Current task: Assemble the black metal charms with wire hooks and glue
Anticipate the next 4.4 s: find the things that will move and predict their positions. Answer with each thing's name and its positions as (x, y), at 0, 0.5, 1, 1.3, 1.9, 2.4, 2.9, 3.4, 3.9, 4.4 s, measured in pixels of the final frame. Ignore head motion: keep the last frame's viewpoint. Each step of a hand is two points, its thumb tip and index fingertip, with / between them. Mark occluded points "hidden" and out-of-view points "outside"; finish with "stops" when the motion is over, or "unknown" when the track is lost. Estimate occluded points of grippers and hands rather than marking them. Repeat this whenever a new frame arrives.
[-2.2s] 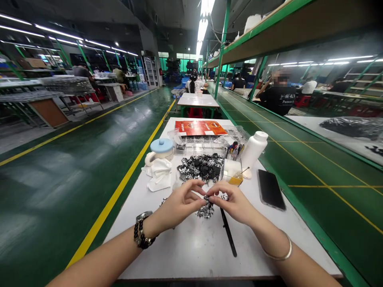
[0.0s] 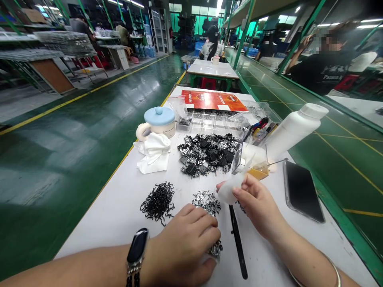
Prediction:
small translucent glue bottle: (231, 190) (228, 191) (231, 192) (232, 195) (236, 191) (254, 195) (257, 198) (247, 189) (250, 175) (257, 174)
white wiping cloth: (155, 151) (156, 147) (229, 167) (224, 176) (221, 169) (223, 171) (237, 173) (209, 128) (163, 156) (160, 157)
left hand: (213, 259)/(220, 242) (159, 127)/(158, 129) (234, 156)/(236, 159) (244, 166)/(243, 165) (222, 139)/(227, 139) (244, 155)/(242, 149) (268, 155)/(260, 153) (209, 78)/(224, 76) (178, 166)/(178, 158) (214, 261)/(225, 238)
right hand: (233, 188)/(233, 187) (230, 190)/(237, 192) (236, 195)/(234, 195) (238, 200)/(236, 199) (241, 197)/(238, 196) (267, 190)/(254, 195) (269, 190)/(249, 197) (262, 187)/(247, 186) (259, 177)/(258, 174) (262, 175)/(260, 171)

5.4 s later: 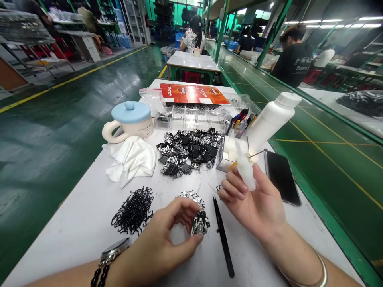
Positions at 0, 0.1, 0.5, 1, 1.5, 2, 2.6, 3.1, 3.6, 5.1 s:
black and silver metal charm: (200, 223) (197, 220) (195, 226) (196, 225) (196, 224) (196, 224) (196, 224) (196, 223) (196, 223) (199, 256)
small translucent glue bottle: (245, 169) (242, 174) (241, 192) (231, 206) (229, 208) (228, 210) (229, 211) (230, 210) (231, 212) (203, 179)
left hand: (198, 233)/(199, 212) (197, 231)/(196, 211) (197, 238)/(195, 219) (197, 240)/(196, 219) (198, 238)/(196, 218) (198, 237)/(196, 217) (198, 238)/(196, 217) (197, 240)/(196, 218) (197, 239)/(196, 217) (201, 273)/(205, 249)
right hand: (251, 164)/(246, 176) (250, 164)/(246, 175) (255, 183)/(250, 191) (247, 211)/(250, 211) (243, 211)/(247, 211) (242, 215)/(249, 218) (243, 219)/(246, 214) (246, 219)/(246, 212) (242, 222)/(242, 216) (207, 182)/(208, 174)

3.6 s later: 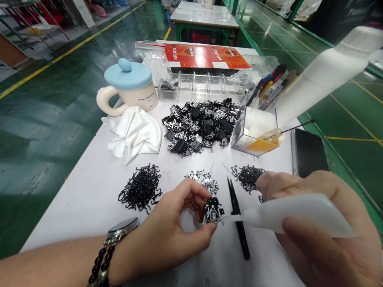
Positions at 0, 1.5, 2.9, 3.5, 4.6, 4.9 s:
black and silver metal charm: (212, 211) (221, 242) (215, 228) (211, 221) (203, 208) (204, 211)
small translucent glue bottle: (299, 215) (220, 156) (221, 150) stops
tiny silver metal piece: hidden hidden (226, 188) (217, 192) hidden hidden
left hand: (211, 224)/(210, 200) (216, 261)/(221, 237) (213, 246)/(209, 217) (211, 240)/(206, 209) (210, 230)/(212, 191) (211, 232)/(212, 194)
right hand: (285, 218)/(286, 209) (221, 161)/(222, 152) (229, 190)/(240, 193) (224, 194)/(220, 192) (230, 194)/(222, 192) (231, 198)/(222, 191)

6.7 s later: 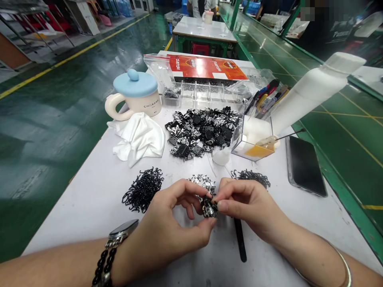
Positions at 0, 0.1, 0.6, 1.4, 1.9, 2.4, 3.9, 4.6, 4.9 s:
left hand: (212, 221)/(208, 198) (211, 220)/(208, 198) (211, 218)/(208, 198) (209, 214)/(211, 195) (208, 213)/(214, 194) (207, 213)/(211, 193) (210, 214)/(212, 195) (210, 216)/(214, 196) (210, 218)/(215, 197)
right hand: (217, 208)/(217, 204) (216, 208)/(217, 204) (217, 210)/(217, 206) (220, 204)/(221, 209) (224, 202)/(220, 206) (229, 201)/(227, 207) (233, 207)/(227, 216) (236, 209)/(232, 219) (232, 210)/(229, 221)

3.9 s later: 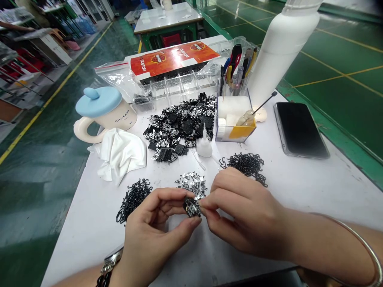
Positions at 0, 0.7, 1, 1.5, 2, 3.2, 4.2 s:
black and silver metal charm: (191, 207) (193, 209) (193, 210) (192, 212) (194, 216) (196, 225) (194, 233)
left hand: (195, 216)/(188, 197) (195, 218)/(188, 198) (195, 219)/(189, 199) (195, 222)/(188, 199) (198, 227)/(190, 204) (207, 238)/(193, 210) (204, 254)/(188, 214)
right hand: (208, 206)/(207, 215) (211, 208)/(213, 217) (208, 210)/(211, 220) (209, 205)/(204, 216) (212, 214)/(204, 218) (213, 219)/(209, 231) (199, 233)/(200, 227)

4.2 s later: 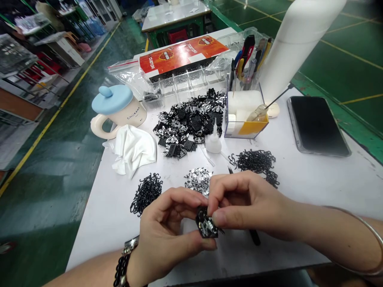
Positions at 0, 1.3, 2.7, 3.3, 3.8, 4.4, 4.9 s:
black and silver metal charm: (206, 223) (207, 220) (201, 210) (202, 211) (202, 210) (205, 211) (206, 212)
left hand: (216, 244)/(200, 206) (214, 239)/(203, 206) (210, 226)/(198, 199) (210, 228)/(200, 202) (211, 226)/(199, 198) (209, 224)/(201, 200) (214, 229)/(204, 201)
right hand: (212, 223)/(212, 218) (211, 225)/(217, 207) (222, 212)/(213, 213) (223, 215)/(217, 220) (223, 207)/(214, 212) (224, 217)/(232, 233) (225, 216)/(223, 226)

